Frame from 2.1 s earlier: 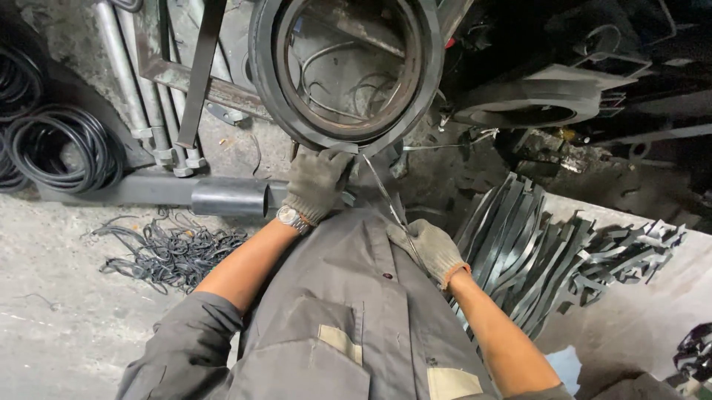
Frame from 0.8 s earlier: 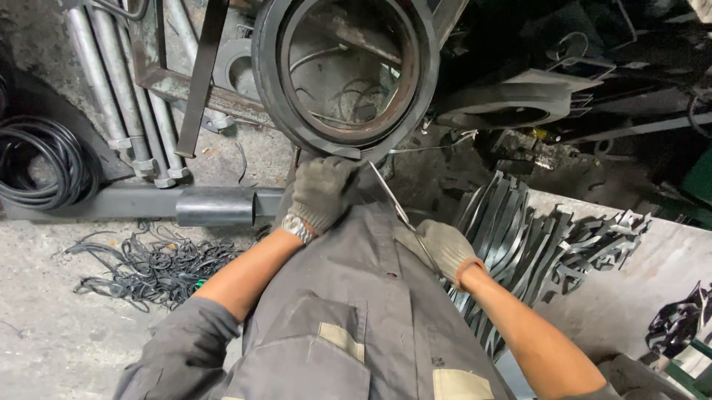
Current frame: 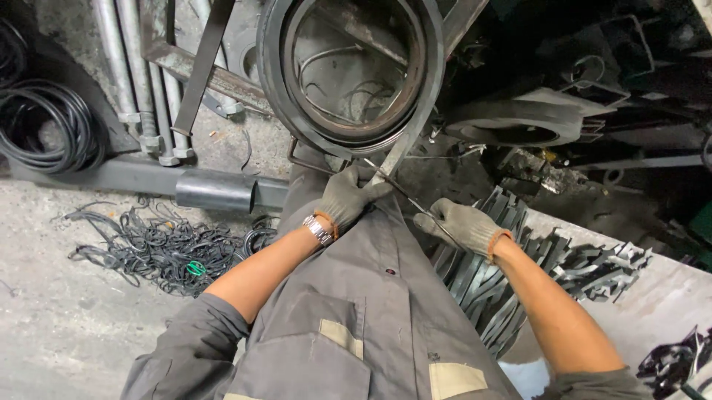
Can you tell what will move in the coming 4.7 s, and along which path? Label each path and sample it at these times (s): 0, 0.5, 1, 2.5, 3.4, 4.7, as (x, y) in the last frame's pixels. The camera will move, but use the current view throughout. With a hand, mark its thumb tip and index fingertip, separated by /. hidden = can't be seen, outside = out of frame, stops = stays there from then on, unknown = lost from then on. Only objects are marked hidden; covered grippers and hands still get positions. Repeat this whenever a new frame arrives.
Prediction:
metal scissors: (414, 203) (412, 194) (417, 191) (564, 238) hidden hidden
long dark rubber strip: (431, 94) (434, 91) (438, 88) (454, 96) (454, 96) (438, 61)
left hand: (388, 186)/(377, 182) (390, 191)/(377, 199) (390, 199)/(388, 189) (504, 253)/(502, 240) (377, 144)/(381, 162) (268, 21)/(257, 9)
right hand: (416, 218)/(439, 217) (421, 218)/(441, 204) (421, 216)/(436, 196) (534, 243)/(531, 248) (471, 155)/(473, 146) (429, 89)/(438, 83)

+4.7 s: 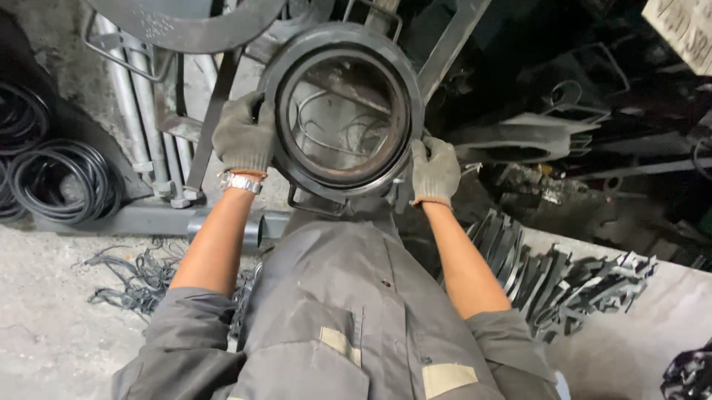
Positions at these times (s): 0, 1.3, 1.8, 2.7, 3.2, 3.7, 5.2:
long dark rubber strip: (417, 120) (419, 128) (418, 128) (416, 134) (404, 154) (402, 162) (418, 109)
left hand: (269, 102)/(259, 92) (321, 183)/(325, 199) (323, 188)/(316, 198) (390, 60)/(393, 52) (415, 145)/(415, 143) (410, 144)/(419, 137) (346, 209)/(344, 206)
right hand: (413, 141)/(421, 134) (394, 174)/(411, 181) (386, 179)/(404, 183) (403, 179)/(412, 184) (390, 178)/(392, 189) (372, 186)/(377, 204) (364, 185)/(364, 203)

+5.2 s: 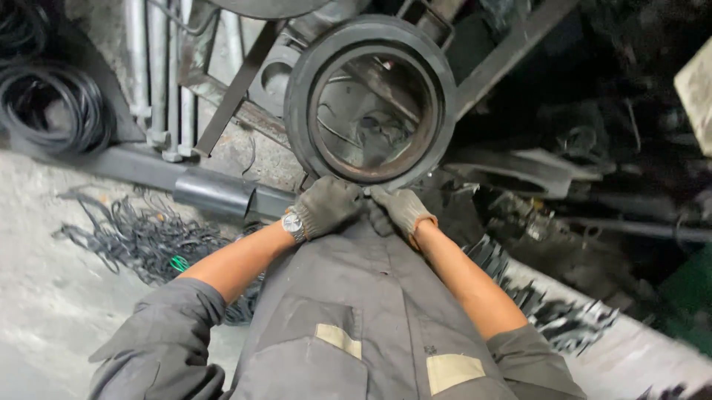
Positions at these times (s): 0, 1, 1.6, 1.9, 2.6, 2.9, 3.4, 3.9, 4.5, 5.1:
flat steel ring lid with handles: (267, 7) (267, 7) (267, 7) (267, 7) (267, 7) (267, 7) (267, 7) outside outside (334, 131)
long dark rubber strip: (445, 124) (266, 140) (271, 172) (269, 140) (272, 135) (277, 132) (265, 125) (240, 102) (240, 102) hidden
left hand: (353, 208)/(352, 205) (303, 170)/(299, 168) (341, 190)/(337, 202) (343, 200)/(342, 203) (367, 193)/(365, 191) (367, 194)/(368, 202) (360, 198)/(357, 206) (194, 2)/(194, 1) (201, 18)/(223, 27) (299, 205)/(314, 204)
right hand: (376, 188)/(372, 206) (289, 104)/(284, 98) (292, 126)/(280, 123) (323, 187)/(315, 192) (332, 185)/(319, 187) (338, 196)/(323, 197) (338, 188)/(322, 191) outside outside outside

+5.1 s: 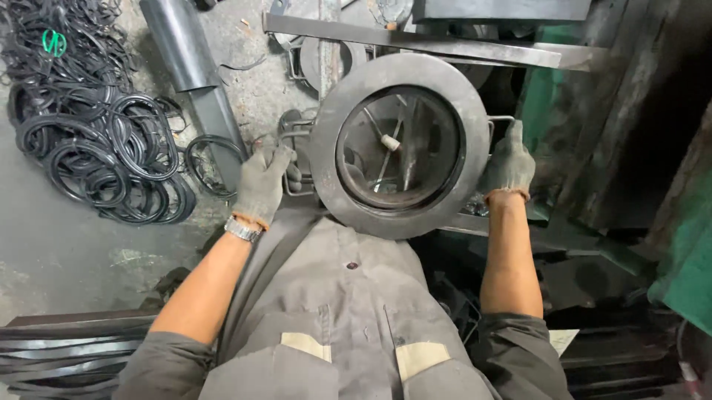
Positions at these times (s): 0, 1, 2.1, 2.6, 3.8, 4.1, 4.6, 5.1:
left hand: (287, 149)/(295, 162) (292, 142)/(300, 153) (294, 151)/(294, 163) (343, 195)/(331, 201) (303, 168)/(286, 176) (298, 115)/(288, 116) (292, 112)/(288, 129) (295, 111)/(292, 117)
right hand: (527, 122)/(502, 138) (522, 129)/(492, 148) (521, 131)/(491, 149) (520, 132)/(493, 146) (516, 127)/(495, 138) (512, 127)/(493, 138) (500, 109)/(484, 124) (505, 105)/(485, 119)

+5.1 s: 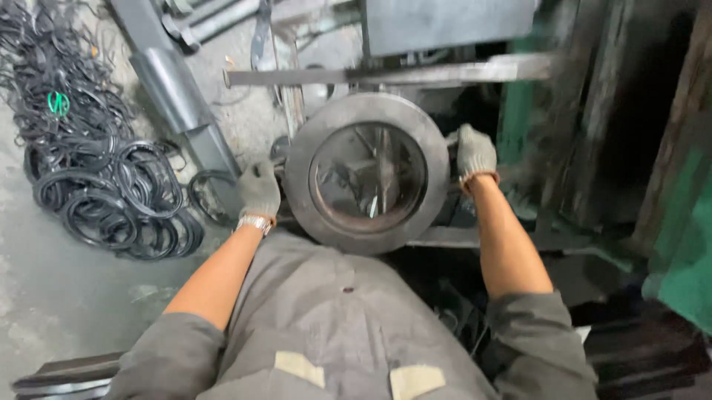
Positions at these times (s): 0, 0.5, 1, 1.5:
flat steel ring lid with handles: (367, 172) (367, 177) (367, 179) (383, 177)
left hand: (263, 157)/(264, 160) (263, 156)/(263, 163) (244, 171)/(272, 155) (271, 159)/(288, 150)
right hand: (466, 122)/(452, 136) (466, 126)/(459, 138) (251, 175)/(267, 174) (278, 174)/(280, 187)

